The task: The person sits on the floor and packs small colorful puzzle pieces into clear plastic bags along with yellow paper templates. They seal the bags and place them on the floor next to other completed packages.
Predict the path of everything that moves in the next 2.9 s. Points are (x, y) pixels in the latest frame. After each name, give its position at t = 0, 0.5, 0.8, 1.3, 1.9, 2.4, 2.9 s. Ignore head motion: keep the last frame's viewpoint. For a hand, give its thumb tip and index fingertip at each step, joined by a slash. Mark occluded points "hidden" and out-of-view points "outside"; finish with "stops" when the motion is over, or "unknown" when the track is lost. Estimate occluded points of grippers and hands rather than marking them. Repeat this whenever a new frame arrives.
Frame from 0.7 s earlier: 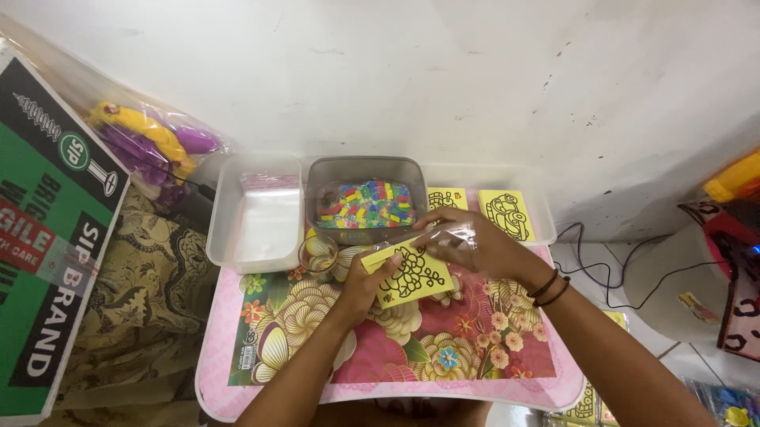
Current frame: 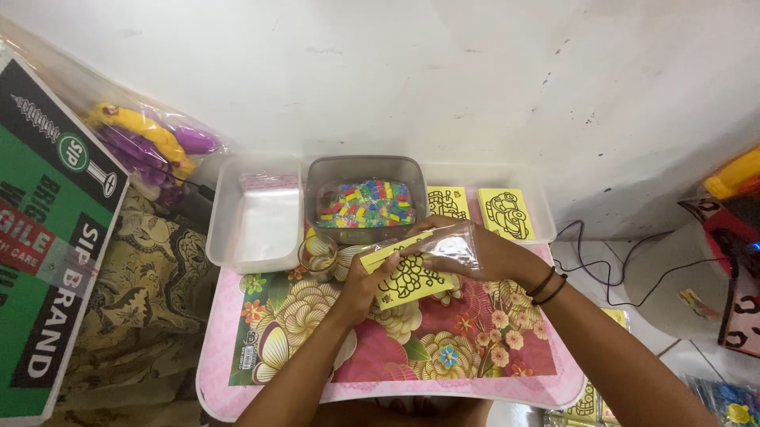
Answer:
left hand: (398, 258)/(398, 260) (392, 257)/(399, 262) (386, 253)/(393, 260) (361, 245)/(395, 257) (379, 242)/(390, 259) (365, 242)/(380, 252) (373, 245)/(390, 258)
right hand: (419, 259)/(406, 230) (409, 253)/(422, 251) (413, 261)/(421, 252) (433, 262)/(411, 240) (423, 258)/(418, 242) (427, 263)/(418, 256) (419, 261)/(417, 254)

